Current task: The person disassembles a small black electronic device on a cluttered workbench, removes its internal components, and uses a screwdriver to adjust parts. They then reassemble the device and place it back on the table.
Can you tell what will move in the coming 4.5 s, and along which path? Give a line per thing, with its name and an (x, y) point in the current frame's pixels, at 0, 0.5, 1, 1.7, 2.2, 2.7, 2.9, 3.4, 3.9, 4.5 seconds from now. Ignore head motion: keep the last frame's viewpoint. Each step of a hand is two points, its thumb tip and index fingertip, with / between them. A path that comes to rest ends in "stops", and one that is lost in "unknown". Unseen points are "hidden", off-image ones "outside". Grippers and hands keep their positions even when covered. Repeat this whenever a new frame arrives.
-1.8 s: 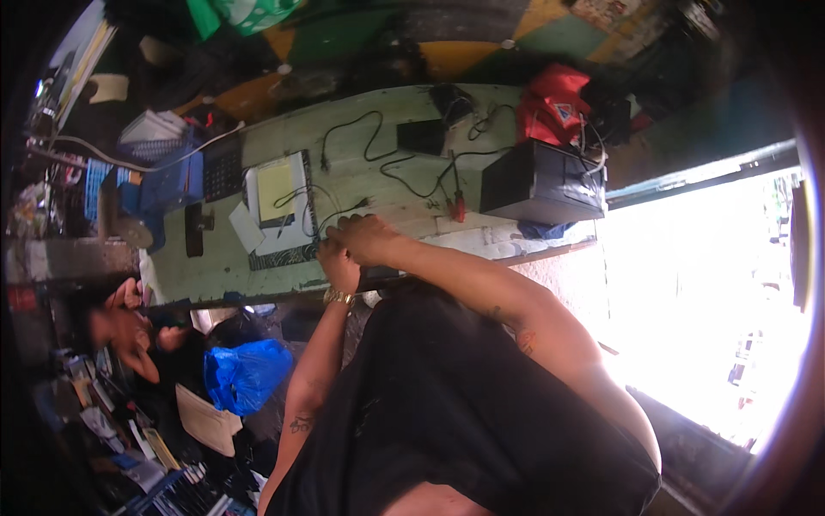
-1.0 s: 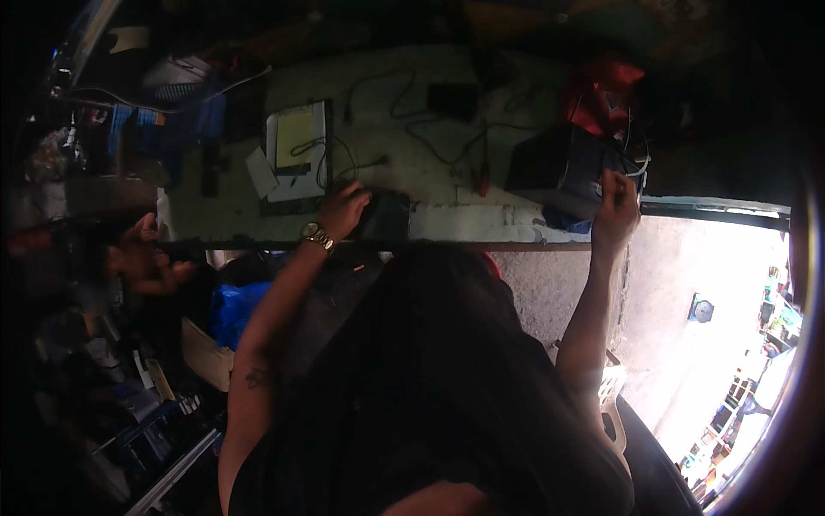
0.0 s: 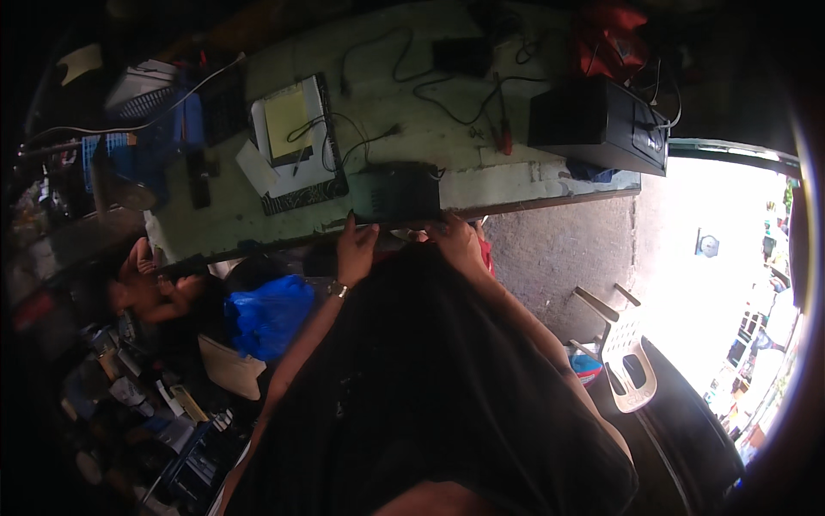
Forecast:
black device chassis with transformer: (397, 196) (399, 200) (402, 199) (406, 195) (410, 200) (403, 199) (400, 180) (404, 156) (392, 164) (392, 164)
black device cover: (397, 193) (402, 197) (408, 196) (414, 190) (418, 196) (404, 196) (400, 177) (402, 152) (332, 138) (266, 200)
left hand: (373, 224)/(351, 211) (390, 213)/(366, 195) (394, 177)/(382, 178) (394, 175)/(386, 173) (394, 176)/(381, 170) (382, 226)/(363, 211) (376, 196)/(360, 195) (404, 191)/(387, 133) (349, 190)/(305, 128) (275, 213)/(235, 200)
right hand: (429, 227)/(439, 217) (438, 214)/(451, 210) (407, 182)/(414, 180) (401, 185)/(409, 178) (452, 132)/(452, 110) (449, 228)/(448, 206) (437, 179)/(440, 159) (427, 140)/(432, 127) (485, 177)/(482, 172) (480, 203)/(479, 198)

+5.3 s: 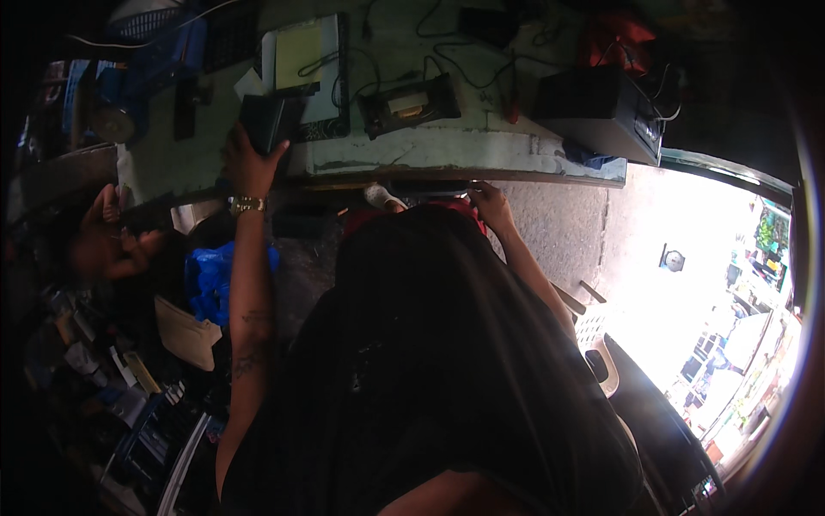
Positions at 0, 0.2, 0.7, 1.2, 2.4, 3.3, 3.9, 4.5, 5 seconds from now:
black device chassis with transformer: (409, 106) (409, 106) (408, 105) (406, 106) (466, 68) (477, 40) (486, 28) (489, 20) (477, 23)
left hand: (286, 143)/(236, 120) (287, 142)/(237, 119) (371, 153)/(344, 99) (372, 144)/(350, 94) (277, 30)/(321, 7) (271, 63)/outside (309, 61)/outside (265, 52)/outside (227, 39)/outside
right hand: (469, 192)/(470, 187) (467, 186)/(468, 179) (453, 120)/(462, 102) (442, 112)/(446, 97) (509, 111)/(521, 58) (513, 132)/(518, 75) (521, 116)/(515, 74) (513, 128)/(522, 67) (513, 144)/(531, 56)

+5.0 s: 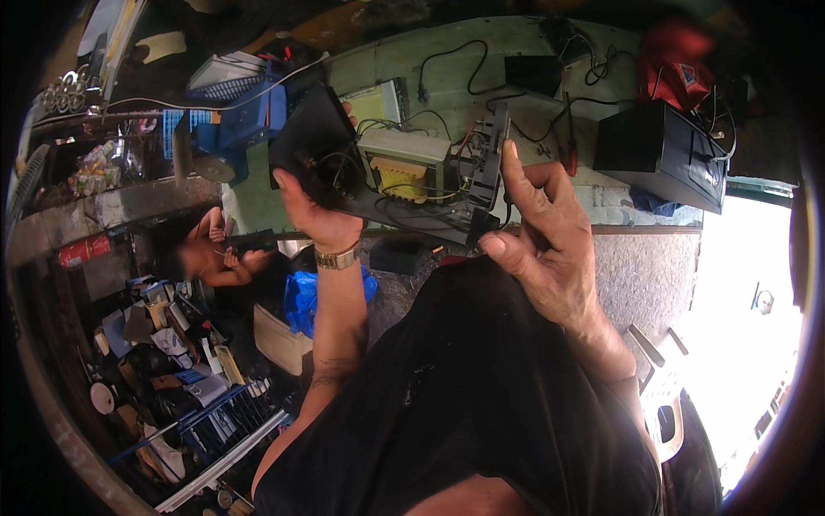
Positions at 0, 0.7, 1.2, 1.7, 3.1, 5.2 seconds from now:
black device chassis with transformer: (397, 170) (406, 167) (412, 164) (414, 166) (456, 183) (448, 154)
left hand: (265, 177)/(309, 110) (289, 204)/(310, 116) (304, 214)/(313, 120) (308, 208)/(313, 124) (427, 217)/(374, 158) (472, 194)/(423, 184)
right hand: (473, 252)/(500, 153) (497, 231)/(517, 158) (501, 222)/(521, 155) (499, 219)/(521, 155) (520, 168)/(523, 154) unknown

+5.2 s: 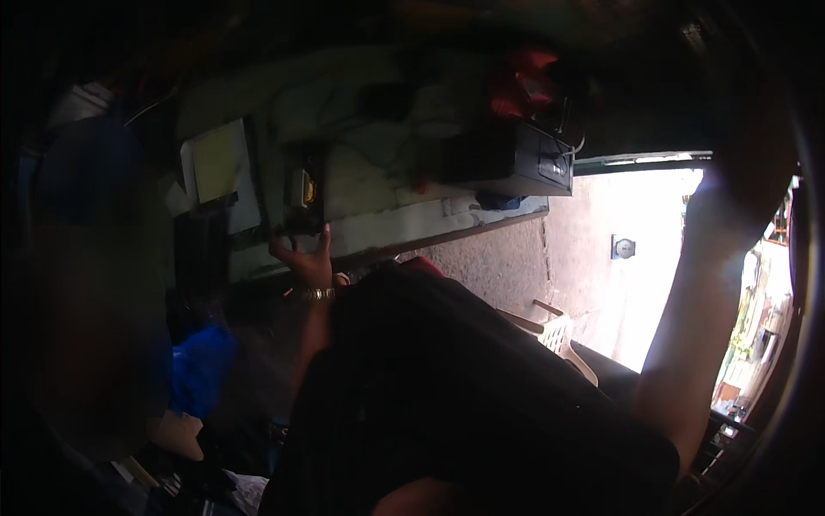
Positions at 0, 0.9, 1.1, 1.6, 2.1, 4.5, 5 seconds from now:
small plug adapter with thin cable: hidden (440, 125) (426, 98) hidden hidden hidden hidden
left hand: (327, 228)/(276, 226) (345, 218)/(338, 205) (312, 207)/(293, 182) unknown

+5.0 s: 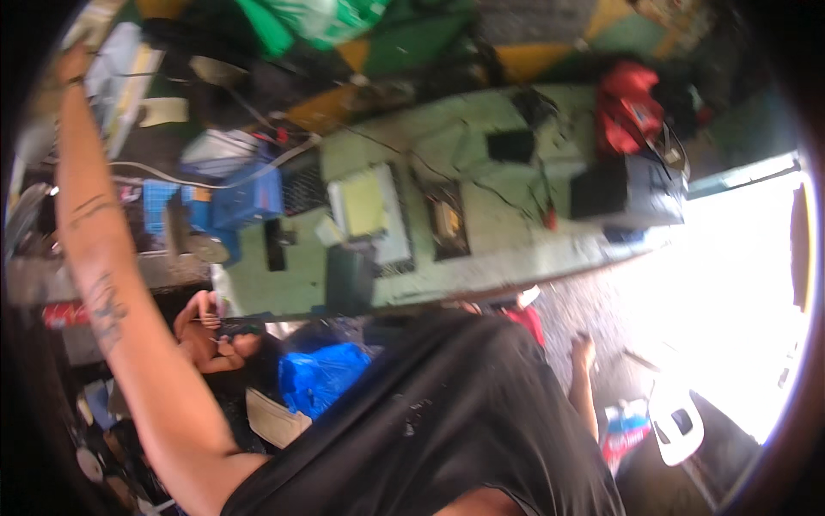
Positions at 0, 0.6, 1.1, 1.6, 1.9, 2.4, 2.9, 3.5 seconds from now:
left hand: (99, 47)/(101, 57) (231, 223)/(232, 218) (526, 332)/(518, 325) (564, 309)/(555, 299) (568, 306)/(559, 297) (539, 308)/(531, 300) (137, 120)/(142, 123) (212, 68)/(209, 66)
right hand: (575, 341)/(579, 334) (578, 352)/(579, 349) (627, 273)/(624, 274) (642, 276)/(638, 279) (680, 232)/(676, 236) (681, 209)/(679, 215) (688, 227)/(688, 231) (621, 284)/(619, 284)

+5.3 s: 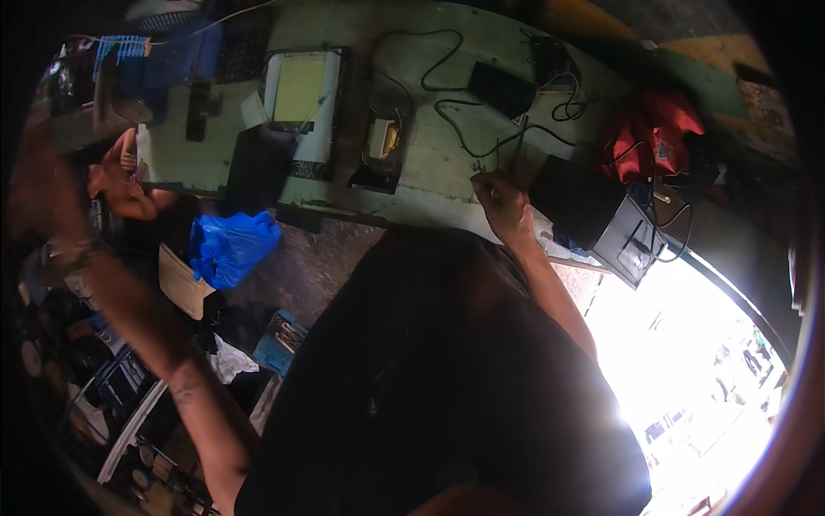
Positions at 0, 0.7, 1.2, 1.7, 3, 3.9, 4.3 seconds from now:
black device chassis with transformer: (382, 142) (386, 145) (385, 149) (384, 161) (366, 195) (362, 187) (358, 197)
black power plug with cord: (371, 71) (371, 71) (371, 71) hidden (386, 180) (396, 164) (390, 198)
left hand: (121, 110)/(116, 90) (417, 106)/(363, 89) (402, 164)/(361, 120) (405, 177)/(360, 133) (391, 219)/(330, 184) (403, 197)/(350, 163) (392, 216)/(334, 190)
right hand: (479, 186)/(477, 178) (478, 212)/(477, 204) (419, 84)/(417, 78) outside (394, 198)/(396, 188) (414, 162)/(420, 155) (411, 199)/(404, 179)

